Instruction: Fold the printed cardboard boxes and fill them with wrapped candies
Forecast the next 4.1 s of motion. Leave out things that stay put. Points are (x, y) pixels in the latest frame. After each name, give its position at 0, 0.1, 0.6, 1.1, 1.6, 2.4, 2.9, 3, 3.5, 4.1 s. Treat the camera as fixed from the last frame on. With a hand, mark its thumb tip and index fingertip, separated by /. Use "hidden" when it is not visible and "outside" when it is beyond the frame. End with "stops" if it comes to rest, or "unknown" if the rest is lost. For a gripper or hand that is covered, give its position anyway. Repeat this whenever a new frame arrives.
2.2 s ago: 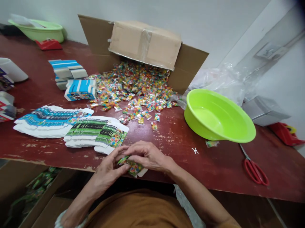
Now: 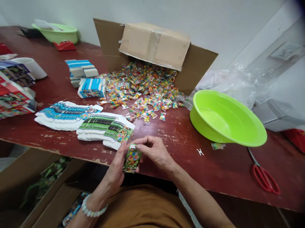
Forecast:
green printed cardboard box: (122, 134) (122, 134) (122, 134) (122, 137) (123, 165) (127, 155) (133, 154) (133, 158) (128, 163) (130, 162)
right hand: (134, 146)/(134, 148) (134, 147)/(133, 149) (125, 147)/(127, 133) (127, 132)/(134, 127) (128, 141)/(131, 139) (132, 146)/(129, 145) (136, 142)/(137, 140) (137, 143)/(138, 144) (133, 148)/(133, 149) (131, 149)/(135, 150)

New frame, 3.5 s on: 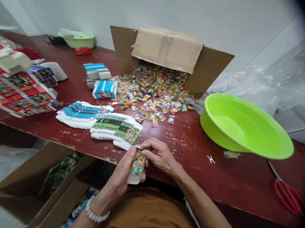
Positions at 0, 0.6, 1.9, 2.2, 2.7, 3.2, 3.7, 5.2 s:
green printed cardboard box: (137, 164) (140, 164) (138, 164) (138, 164) (137, 164) (136, 166) (113, 197) (115, 176)
left hand: (139, 146)/(145, 153) (138, 148)/(145, 141) (138, 146)/(142, 139) (135, 142)/(144, 139) (133, 142)/(143, 138) (138, 146)/(142, 142) (115, 196)/(115, 185) (121, 150)/(130, 148)
right hand: (143, 149)/(142, 151) (141, 151)/(144, 152) (141, 149)/(143, 143) (140, 153)/(141, 153) (138, 147)/(141, 150) (135, 159)/(136, 155) (168, 123)/(168, 118) (129, 161)/(123, 162)

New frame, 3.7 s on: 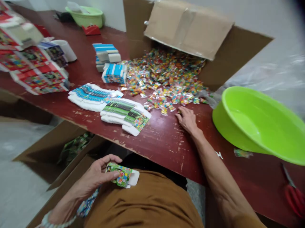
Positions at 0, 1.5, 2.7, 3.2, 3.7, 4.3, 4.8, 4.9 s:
green printed cardboard box: (122, 175) (130, 155) hidden hidden hidden hidden hidden hidden
green printed cardboard box: (137, 121) (137, 121) (137, 121) (138, 124) (135, 154) (140, 147) (143, 156) (142, 160)
left hand: (123, 175)/(123, 166) (130, 135)/(138, 134) unknown
right hand: (177, 114)/(178, 109) (137, 146)/(132, 146) (143, 122)/(148, 114) (148, 117)/(152, 119) (143, 135)/(142, 128) (143, 146)/(143, 138) (149, 157)/(151, 158) (148, 160)/(153, 163)

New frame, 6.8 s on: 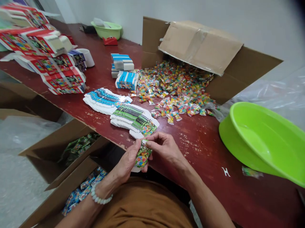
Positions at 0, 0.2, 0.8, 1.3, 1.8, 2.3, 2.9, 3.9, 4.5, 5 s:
green printed cardboard box: (142, 156) (143, 155) (139, 176) (126, 158) (137, 155) (137, 157) (139, 156) (133, 155) (121, 156) (86, 137)
colorful wrapped candy: (178, 117) (178, 117) (170, 123) (162, 132) (143, 144) hidden hidden hidden hidden hidden
left hand: (142, 138)/(154, 148) (141, 139)/(154, 143) (143, 169)/(143, 164) (131, 160)/(133, 154) (142, 158)/(143, 147) (142, 145)/(144, 146) (138, 137)/(147, 139) (139, 140)/(143, 136) (122, 137)/(127, 132) (96, 133)/(89, 124)
right hand: (145, 143)/(146, 143) (148, 142)/(149, 143) (176, 116)/(177, 115) (168, 130)/(166, 129) (146, 145)/(143, 133) (141, 149)/(142, 143) (141, 148)/(142, 148) (137, 153)/(136, 149) (128, 146)/(127, 143) (152, 125)/(159, 123)

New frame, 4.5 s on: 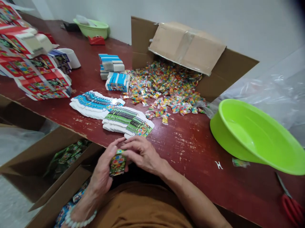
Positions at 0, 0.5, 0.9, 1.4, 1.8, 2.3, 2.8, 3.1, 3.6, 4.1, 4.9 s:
green printed cardboard box: (118, 163) (77, 146) hidden hidden hidden hidden hidden hidden hidden hidden hidden
green printed cardboard box: (142, 130) (139, 132) (144, 166) (152, 163) (152, 158) (154, 156) (153, 161) (155, 163) (152, 160) (151, 161) (151, 162)
left hand: (117, 143)/(122, 137) (88, 141)/(79, 131) (149, 170)/(158, 169) (158, 175)/(159, 166) (161, 155)/(158, 154) (154, 155)/(146, 141) (150, 151)/(147, 147) (152, 150)/(140, 131) (148, 144)/(154, 142) (150, 147)/(158, 153) (148, 143)/(156, 146)
right hand: (124, 151)/(123, 148) (147, 127)/(154, 125) (148, 145)/(149, 142) (153, 155)/(149, 140) (155, 146)/(151, 147) (157, 145)/(156, 142) (153, 145)/(154, 147) (154, 147)/(155, 144) (152, 147)/(150, 146) (152, 147)/(151, 147) (154, 153)/(152, 155)

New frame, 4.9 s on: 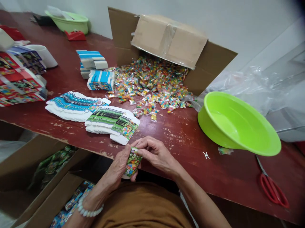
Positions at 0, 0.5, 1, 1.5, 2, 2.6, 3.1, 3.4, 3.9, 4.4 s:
green printed cardboard box: (132, 162) (128, 176) (111, 174) (127, 163) (128, 162) (127, 162) (118, 159) hidden hidden hidden
green printed cardboard box: (125, 130) (125, 130) (125, 130) (125, 130) (125, 130) (125, 130) (125, 130) (125, 130) (128, 147) (130, 161)
yellow wrapped candy: (153, 117) (152, 116) (144, 130) (134, 150) hidden hidden hidden hidden hidden hidden
left hand: (132, 143)/(144, 144) (132, 167)/(131, 159) (115, 171)/(120, 164) (133, 163)/(135, 150) (133, 148)/(136, 147) (123, 141)/(138, 139) (117, 142)/(122, 132) unknown
right hand: (137, 153)/(135, 154) (149, 122)/(149, 113) (149, 128)/(145, 129) (138, 147)/(137, 147) (130, 153)/(130, 145) (130, 149)/(131, 151) (127, 153)/(126, 142) (131, 130)/(137, 120) (137, 127)/(141, 128) (136, 141)/(136, 137)

